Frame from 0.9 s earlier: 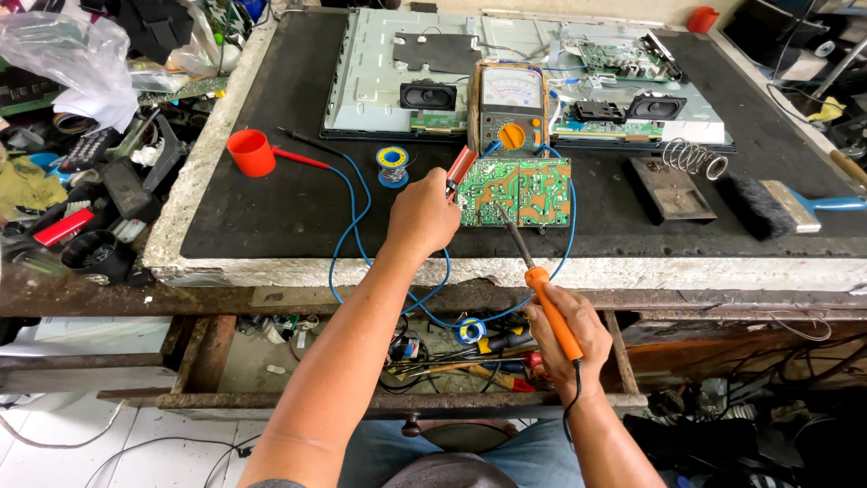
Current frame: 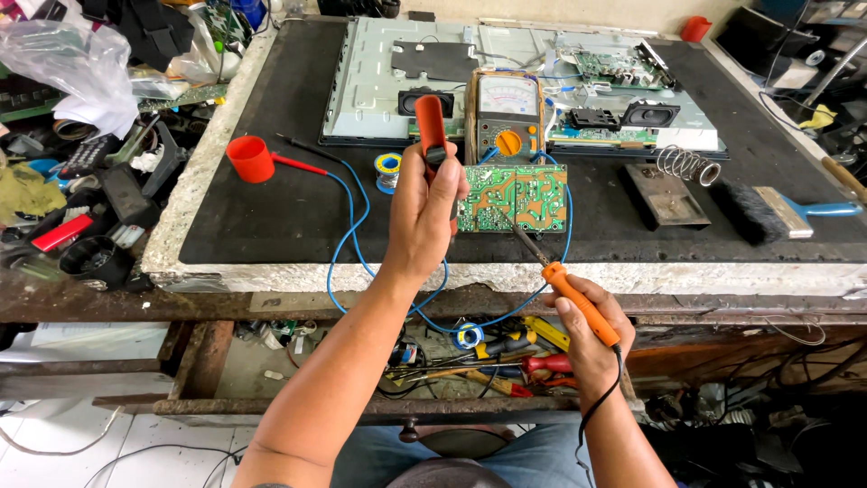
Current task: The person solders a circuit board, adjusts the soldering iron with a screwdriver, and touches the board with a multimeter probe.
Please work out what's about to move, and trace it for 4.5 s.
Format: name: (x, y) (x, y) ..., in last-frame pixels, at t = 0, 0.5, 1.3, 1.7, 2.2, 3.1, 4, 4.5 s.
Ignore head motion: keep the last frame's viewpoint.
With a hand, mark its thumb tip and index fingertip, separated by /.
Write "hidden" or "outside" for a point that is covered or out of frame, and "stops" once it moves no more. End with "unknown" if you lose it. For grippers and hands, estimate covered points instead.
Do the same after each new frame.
orange-handled soldering iron: (562, 283) (570, 278) (569, 274) (585, 273) (576, 284) (561, 284) (565, 278) (575, 273)
red desoldering pump: (433, 140) (461, 139) (477, 143) (507, 158) (455, 211) (461, 192) stops
left hand: (450, 167)/(457, 155) (489, 162)/(489, 142) (503, 165)/(502, 149) (530, 182)/(531, 169) (466, 252)/(446, 234) (453, 220)/(446, 199) stops
right hand: (559, 299)/(572, 278) (572, 295)/(581, 273) (564, 296)/(576, 269) (584, 293)/(594, 272) (577, 305)/(590, 283) (557, 303)/(573, 281) (567, 296)/(578, 276) (581, 292)/(590, 268)

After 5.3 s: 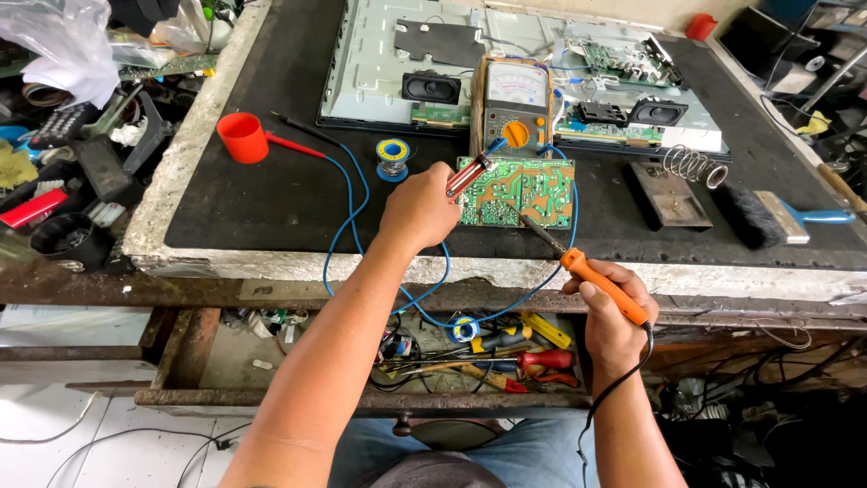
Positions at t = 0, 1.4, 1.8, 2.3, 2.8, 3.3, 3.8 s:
red desoldering pump: (463, 179) (466, 177) (458, 174) (481, 102) (507, 118) (524, 120) (522, 131)
left hand: (456, 207)/(449, 184) (457, 206)/(451, 183) (455, 204)/(446, 186) (499, 131)/(503, 124) (509, 115)/(529, 158) (541, 143)/(544, 125) (540, 152)/(541, 140)

